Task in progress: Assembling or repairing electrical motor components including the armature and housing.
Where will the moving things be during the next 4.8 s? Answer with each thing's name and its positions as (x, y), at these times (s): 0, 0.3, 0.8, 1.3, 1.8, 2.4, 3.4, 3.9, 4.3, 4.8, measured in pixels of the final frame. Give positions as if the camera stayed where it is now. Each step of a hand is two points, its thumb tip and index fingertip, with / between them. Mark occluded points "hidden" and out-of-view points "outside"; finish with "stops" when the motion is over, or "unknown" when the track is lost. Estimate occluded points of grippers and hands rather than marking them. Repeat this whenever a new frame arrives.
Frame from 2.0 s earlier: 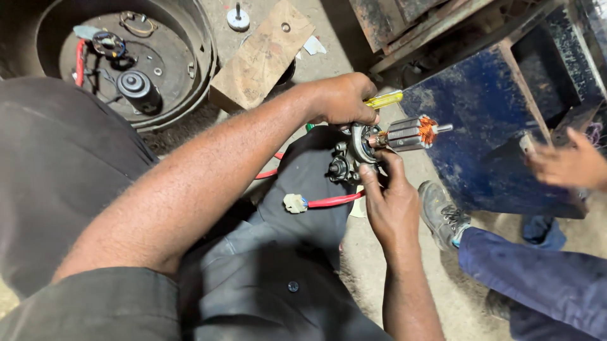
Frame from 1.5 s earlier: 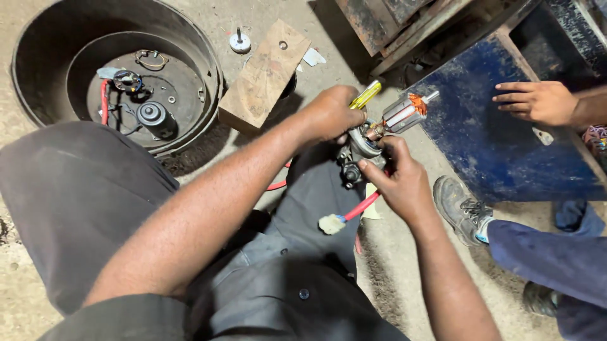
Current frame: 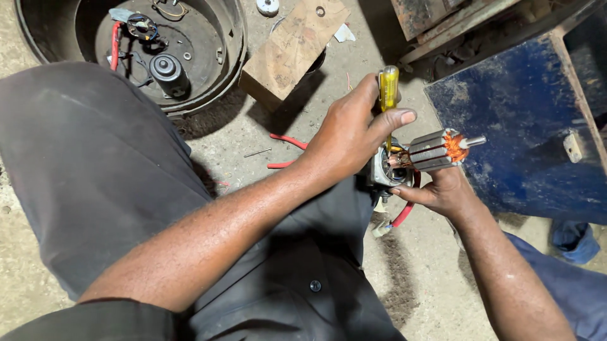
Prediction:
motor assembly with copper-wound armature and red cable: (406, 164) (403, 164) (395, 166) (389, 166) (390, 165) (386, 164) (382, 162) stops
yellow-handled screwdriver: (388, 102) (389, 110) (376, 100) (381, 101) (363, 158) (364, 203) (372, 219) (371, 216) (357, 200) (356, 193)
left hand: (412, 114)/(383, 101) (415, 127)/(374, 110) (402, 112)/(375, 108) (402, 115)/(375, 100) (383, 171)/(369, 147) (383, 215)/(376, 187) (368, 220)/(369, 212) (366, 214)/(366, 208) (370, 193)/(366, 181) (370, 193)/(362, 181)
right hand: (393, 195)/(395, 161) (393, 194)/(396, 157) (390, 196)/(390, 163) (387, 198)/(388, 164) (387, 198)/(386, 167) (384, 198)/(387, 167) (381, 198)/(386, 163) stops

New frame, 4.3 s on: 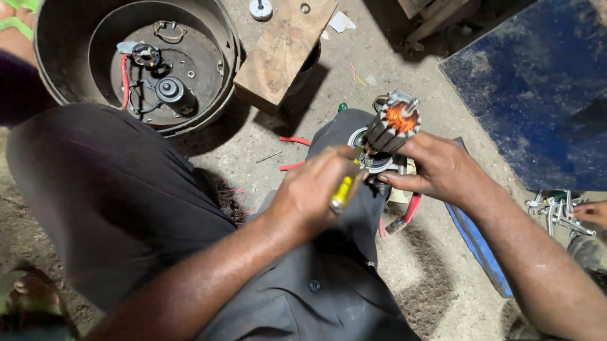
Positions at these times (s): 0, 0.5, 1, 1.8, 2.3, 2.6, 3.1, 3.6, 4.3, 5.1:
yellow-handled screwdriver: (346, 188) (342, 181) (321, 139) (333, 134) (313, 131) (315, 136) (310, 132) (308, 117) (299, 125) (309, 123)
left hand: (361, 179)/(351, 167) (359, 179)/(345, 168) (346, 146)/(331, 140) (354, 150)/(344, 132) (337, 144)/(322, 127) (338, 143)/(324, 126) (332, 141)/(321, 130) (335, 126)/(325, 112) (326, 130)/(315, 117) (330, 129)/(326, 144)
right hand: (387, 180)/(382, 145) (389, 179)/(383, 142) (388, 178)/(385, 145) (390, 182)/(385, 147) (388, 178)/(385, 148) (392, 173)/(392, 139) (385, 179)/(397, 147) (373, 189)/(384, 156) (373, 190)/(383, 159) (379, 195)/(385, 156)

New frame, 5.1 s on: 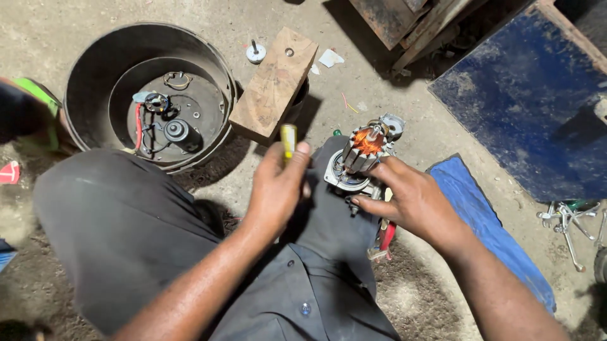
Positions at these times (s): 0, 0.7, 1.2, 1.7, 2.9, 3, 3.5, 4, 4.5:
motor assembly with copper-wound armature and red cable: (357, 168) (358, 152) (349, 154) (344, 152) (343, 153) (345, 153) (345, 152) (354, 150) (352, 151)
yellow-handled screwdriver: (288, 145) (350, 220) (355, 213) (350, 204) (354, 200) (353, 200) (350, 222) (281, 121) (296, 126)
left hand: (306, 149)/(307, 162) (348, 227)/(358, 201) (356, 226)/(362, 200) (360, 224)/(360, 199) (364, 214)/(350, 202) (362, 213)/(350, 203) (353, 230)/(348, 208) (298, 124)/(282, 118) (313, 132)/(295, 128)
right hand: (359, 206)/(361, 169) (361, 190)/(366, 157) (360, 197)/(359, 162) (368, 193)/(356, 163) (364, 183)/(351, 162) (364, 181)/(351, 161) (354, 186)/(348, 156) (355, 178)/(364, 155) (352, 178)/(361, 155)

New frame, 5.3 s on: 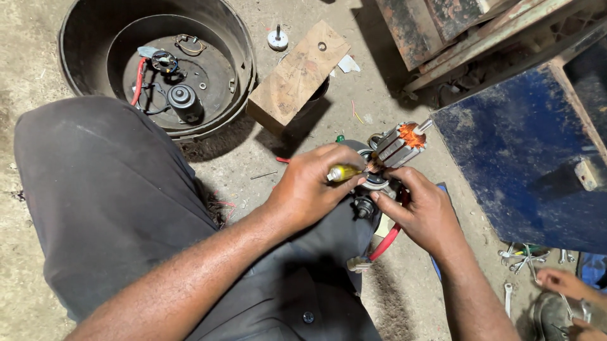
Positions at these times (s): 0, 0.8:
yellow-handled screwdriver: (345, 172) (339, 190)
left hand: (362, 181)/(359, 167) (357, 188)/(351, 178)

